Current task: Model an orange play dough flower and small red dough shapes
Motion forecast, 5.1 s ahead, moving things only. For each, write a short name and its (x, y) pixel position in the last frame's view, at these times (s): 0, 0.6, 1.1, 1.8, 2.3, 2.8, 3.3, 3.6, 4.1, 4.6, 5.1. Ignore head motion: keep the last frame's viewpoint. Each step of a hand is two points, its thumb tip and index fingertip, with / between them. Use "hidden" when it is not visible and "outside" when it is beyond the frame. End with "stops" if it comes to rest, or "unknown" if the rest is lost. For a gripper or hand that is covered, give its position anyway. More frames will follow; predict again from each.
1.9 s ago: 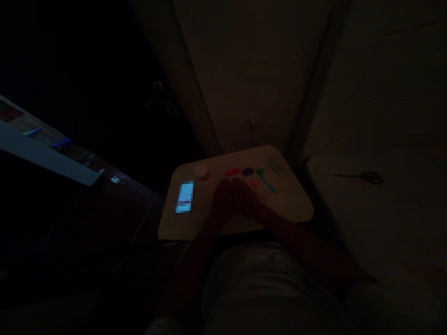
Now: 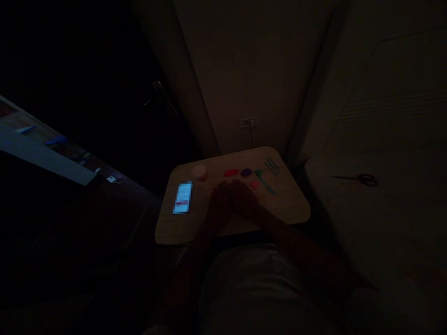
left hand: (230, 198)/(231, 186) (231, 198)/(231, 186) (231, 203)/(231, 191) (229, 200)/(229, 187) (229, 211)/(228, 196) (229, 204)/(226, 190) (226, 198)/(222, 186) (227, 208)/(225, 194) (226, 198)/(224, 186) (226, 201)/(225, 188) (229, 213)/(227, 197)
right hand: (234, 196)/(229, 186) (234, 196)/(230, 186) (235, 204)/(232, 190) (234, 201)/(232, 187) (237, 212)/(233, 195) (235, 205)/(233, 190) (230, 198)/(227, 182) (233, 208)/(227, 192) (229, 198)/(226, 185) (230, 199)/(226, 186) (232, 212)/(227, 196)

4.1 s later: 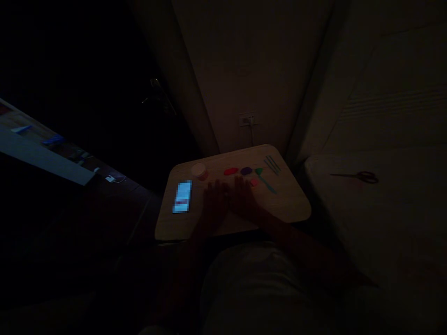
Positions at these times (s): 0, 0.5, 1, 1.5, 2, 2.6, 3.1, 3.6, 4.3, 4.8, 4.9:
left hand: (226, 197)/(224, 185) (226, 200)/(225, 187) (229, 212)/(227, 196) (228, 212)/(228, 197) (226, 201)/(225, 188) (225, 199)/(224, 186) (225, 207)/(225, 193) (227, 215)/(227, 199) (228, 216)/(227, 200) (227, 213)/(226, 199) (225, 215)/(226, 203)
right hand: (230, 197)/(226, 184) (230, 198)/(226, 185) (232, 211)/(227, 195) (233, 212)/(228, 195) (230, 200)/(227, 186) (229, 198)/(227, 184) (230, 207)/(227, 192) (232, 215)/(228, 198) (233, 214)/(228, 198) (235, 211)/(229, 198) (239, 213)/(231, 200)

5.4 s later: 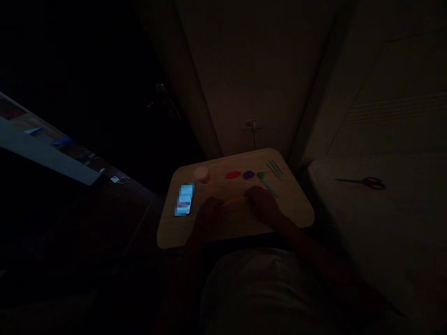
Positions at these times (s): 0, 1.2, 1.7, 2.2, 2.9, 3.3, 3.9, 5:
orange play dough rope: (234, 200) (228, 185) (224, 192) (220, 197) (220, 202) (224, 200) (219, 199) (218, 198)
left hand: (222, 205)/(225, 204) (222, 183)/(221, 190) (227, 193)/(222, 181) (217, 189)/(217, 187) (212, 186)/(215, 188) (212, 192)/(209, 193) (209, 189)/(209, 189) (216, 193)/(211, 189)
right hand: (248, 198)/(244, 197) (240, 185)/(239, 187) unknown

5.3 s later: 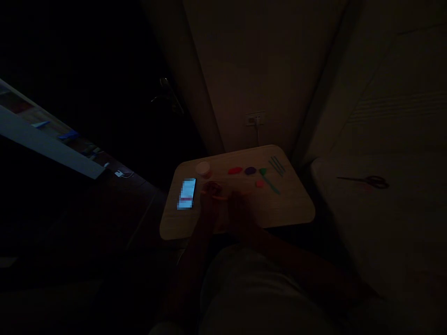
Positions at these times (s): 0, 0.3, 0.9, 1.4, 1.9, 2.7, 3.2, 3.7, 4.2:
right hand: (219, 220)/(229, 195) (219, 207)/(225, 187) (217, 204)/(224, 184) (219, 209)/(225, 188) (223, 217)/(227, 192) (221, 204)/(225, 184) (229, 211)/(229, 188) (231, 214)/(233, 190) (229, 205)/(230, 186)

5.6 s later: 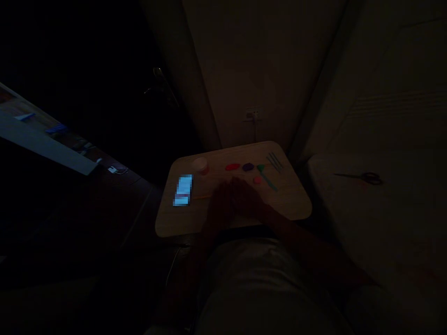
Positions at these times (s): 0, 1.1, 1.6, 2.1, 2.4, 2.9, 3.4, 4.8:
left hand: (232, 201)/(233, 185) (235, 198)/(234, 180) (237, 207)/(235, 188) (237, 201)/(236, 182) (238, 203)/(237, 184) (239, 205)/(238, 185) (238, 197)/(238, 179) (239, 196)/(239, 178)
right hand: (231, 198)/(228, 185) (233, 195)/(229, 181) (236, 204)/(232, 187) (236, 198)/(232, 183) (236, 200)/(233, 184) (238, 203)/(234, 186) (237, 194)/(235, 179) (238, 191)/(236, 178)

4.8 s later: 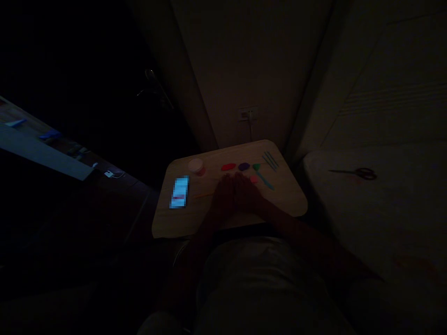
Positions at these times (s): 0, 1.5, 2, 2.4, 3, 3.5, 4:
left hand: (236, 195)/(235, 178) (234, 197)/(232, 180) (234, 198)/(232, 180) (235, 202)/(233, 184) (233, 197)/(233, 179) (235, 204)/(232, 183) (237, 212)/(235, 191)
right hand: (235, 191)/(233, 178) (234, 194)/(232, 180) (233, 194)/(231, 179) (234, 200)/(230, 185) (231, 194)/(229, 179) (232, 201)/(230, 183) (235, 211)/(232, 191)

